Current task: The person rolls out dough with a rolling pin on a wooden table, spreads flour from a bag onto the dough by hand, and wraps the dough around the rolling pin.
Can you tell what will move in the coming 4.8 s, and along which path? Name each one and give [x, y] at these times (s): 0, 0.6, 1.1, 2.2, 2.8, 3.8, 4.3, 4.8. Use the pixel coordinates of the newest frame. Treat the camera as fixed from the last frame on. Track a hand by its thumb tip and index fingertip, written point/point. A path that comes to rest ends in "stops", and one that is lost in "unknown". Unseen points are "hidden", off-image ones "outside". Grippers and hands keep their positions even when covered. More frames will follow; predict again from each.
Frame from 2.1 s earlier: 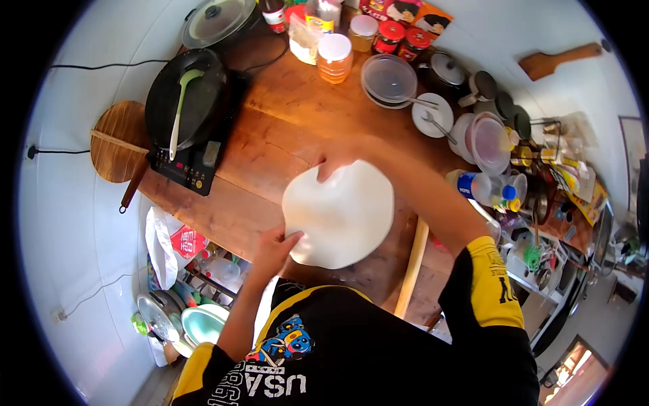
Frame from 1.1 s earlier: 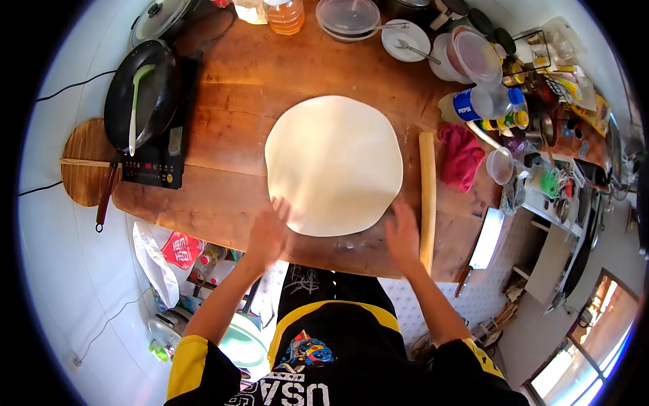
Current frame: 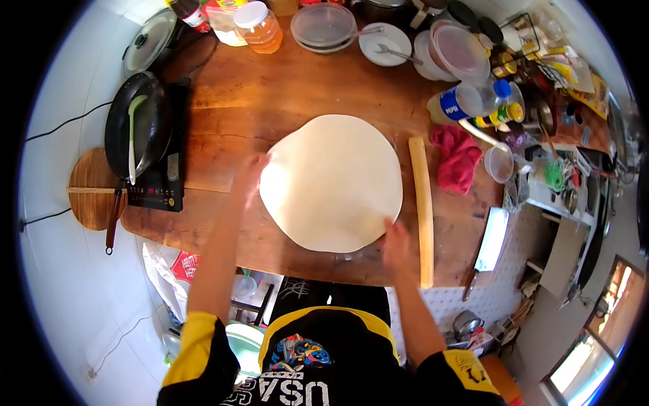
wooden rolling pin: [424, 211] [439, 206] [339, 235] [330, 220] [330, 185] [332, 139] stops
left hand: [265, 155]/[269, 162] [291, 233]/[293, 230] [285, 219]/[285, 208] [280, 204]/[270, 182] [278, 143]/[267, 123] [303, 92]/[297, 76] [306, 108]/[295, 106] [309, 127]/[300, 105]
right hand: [388, 218]/[380, 221] [428, 250]/[446, 242] [380, 250]/[379, 235] [381, 204]/[395, 186] [384, 146]/[400, 128] [373, 104]/[383, 87] [363, 123]/[373, 113] [359, 138]/[373, 119]

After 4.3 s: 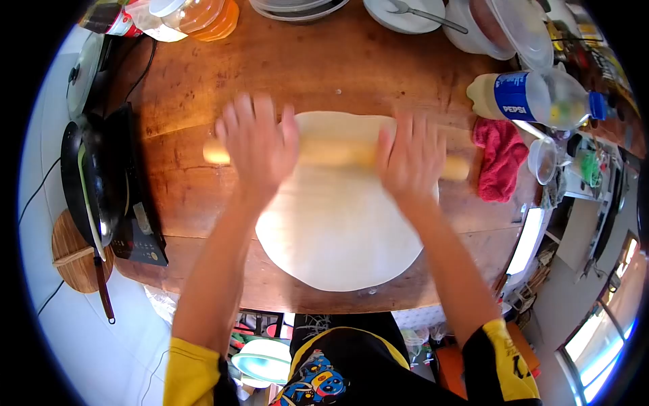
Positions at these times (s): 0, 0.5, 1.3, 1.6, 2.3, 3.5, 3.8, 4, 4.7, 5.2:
wooden rolling pin: [337, 154] [338, 159] [329, 254] [330, 273] [316, 297] [388, 256] [392, 246] [387, 268] [373, 269] [424, 212]
left hand: [290, 116]/[272, 114] [299, 146]/[279, 114] [260, 243]/[231, 218] [261, 254]/[235, 231] [259, 266]/[230, 246] [339, 220]/[326, 184] [340, 213]/[308, 181] [334, 244]/[313, 214] [316, 274]/[322, 259] [411, 176]/[420, 134]
right hand: [383, 130]/[397, 111] [379, 153]/[399, 121] [377, 269]/[398, 237] [364, 277]/[387, 249] [351, 288]/[373, 262] [443, 237]/[473, 212] [465, 203]/[489, 183] [449, 242]/[471, 220] [423, 275]/[432, 258] [466, 225]/[486, 209]

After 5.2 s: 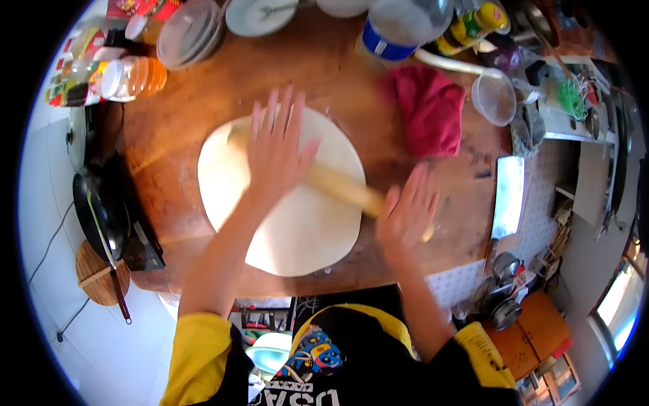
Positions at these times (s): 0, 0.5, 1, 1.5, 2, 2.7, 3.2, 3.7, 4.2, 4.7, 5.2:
wooden rolling pin: [331, 183] [319, 203] [343, 175] [356, 176] [313, 187] [296, 190] [299, 188] [301, 181] [313, 204] [405, 216] [436, 194]
left hand: [311, 153]/[301, 113] [286, 192]/[292, 159] [359, 150]/[384, 129] [383, 162]/[405, 134] [278, 174]/[297, 165] [252, 164]/[237, 132] [251, 220]/[242, 194] [251, 196]/[227, 179] [264, 272]/[249, 252] [238, 268]/[243, 266] [240, 246]/[243, 249]
right hand: [392, 189]/[418, 167] [363, 230]/[384, 214] [341, 238]/[372, 231] [351, 238]/[384, 231] [336, 264]/[349, 242] [339, 186]/[358, 152] [344, 179]/[327, 160] [311, 158]/[307, 123] [334, 212]/[325, 184] [409, 249]/[419, 230] [410, 209]/[419, 188]

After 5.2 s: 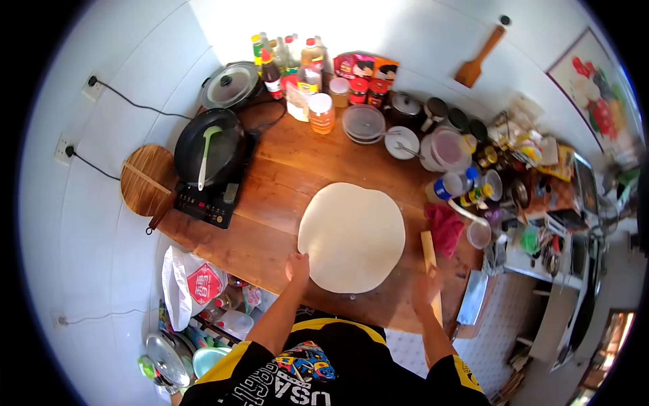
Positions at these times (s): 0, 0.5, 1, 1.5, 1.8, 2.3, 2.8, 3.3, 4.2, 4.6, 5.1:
round dough sheet: [351, 238] [350, 235] [348, 239] [348, 203] [353, 174] [345, 231] [347, 233] [345, 236] [348, 255] stops
wooden rolling pin: [432, 276] [427, 281] [427, 281] [427, 281] [427, 281] [427, 281] [427, 281] [427, 281] [428, 284] [355, 269] [324, 239]
left hand: [306, 253]/[301, 258] [316, 259]/[315, 264] [324, 275]/[328, 280] [315, 243]/[314, 239] [298, 213]/[305, 205] [292, 274]/[301, 262] [303, 212]/[301, 213] [295, 240]/[299, 240] [301, 242]/[305, 245] [285, 248]/[284, 240] [297, 211]/[288, 197]
right hand: [418, 275]/[427, 264] [319, 199]/[311, 200] [318, 220]/[311, 219] [374, 166]/[370, 169] [403, 171]/[394, 169] [378, 281]/[378, 269] [391, 231]/[397, 231] [385, 257]/[380, 259] [425, 309]/[439, 302] [378, 288]/[382, 273] [350, 225]/[359, 209]

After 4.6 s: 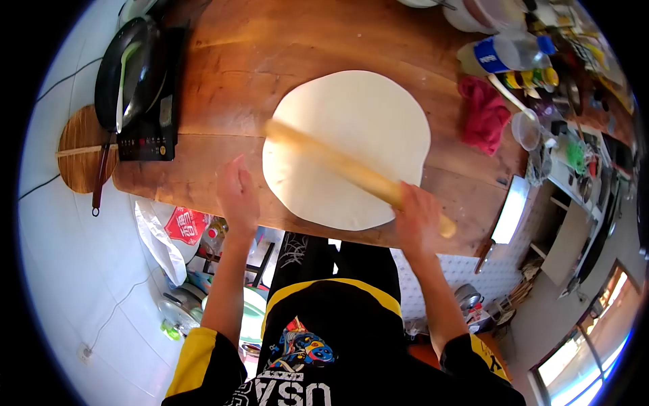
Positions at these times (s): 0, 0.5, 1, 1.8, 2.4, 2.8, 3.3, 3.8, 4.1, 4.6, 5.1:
wooden rolling pin: [360, 176] [306, 136] [303, 147] [283, 114] [314, 140] [308, 148] [299, 149] [330, 142] [350, 151] [354, 92] [359, 111]
left hand: [242, 168]/[239, 155] [254, 102]/[239, 85] [261, 133]/[251, 116] [227, 122]/[207, 116] [281, 179]/[266, 155] [288, 203]/[269, 195] [294, 190]/[264, 192] [327, 201]/[306, 182] [308, 185]/[306, 157] [323, 58]/[313, 37] [317, 115]/[312, 94]
right hand: [398, 206]/[403, 184] [344, 107]/[355, 81] [340, 134]/[351, 107] [282, 62]/[283, 41] [335, 111]/[328, 92] [312, 127]/[293, 120] [277, 114]/[264, 102] [342, 106]/[322, 104] [391, 129]/[375, 116] [409, 70]/[422, 59] [398, 117]/[401, 98]

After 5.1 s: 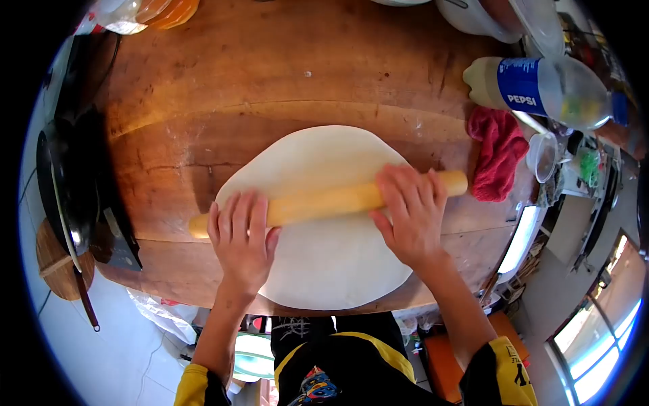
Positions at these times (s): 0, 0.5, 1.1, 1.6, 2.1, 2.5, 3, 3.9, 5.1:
wooden rolling pin: [330, 202] [264, 182] [291, 211] [356, 264] [414, 193] [418, 182] [370, 256] [414, 261] [352, 298]
left hand: [274, 224]/[258, 194] [208, 193]/[174, 166] [264, 264]/[229, 234] [297, 280]/[310, 264] [400, 137]/[424, 108] [415, 135]/[431, 107] [344, 226]/[385, 224] [450, 222]/[478, 201] [293, 315]/[292, 300]
right hand: [387, 201]/[388, 173] [294, 138]/[287, 96] [350, 213]/[342, 175] [416, 260]/[414, 245] [463, 211]/[480, 197] [469, 211]/[474, 200] [372, 308]/[397, 300] [413, 278]/[437, 277] [402, 296]/[393, 284]

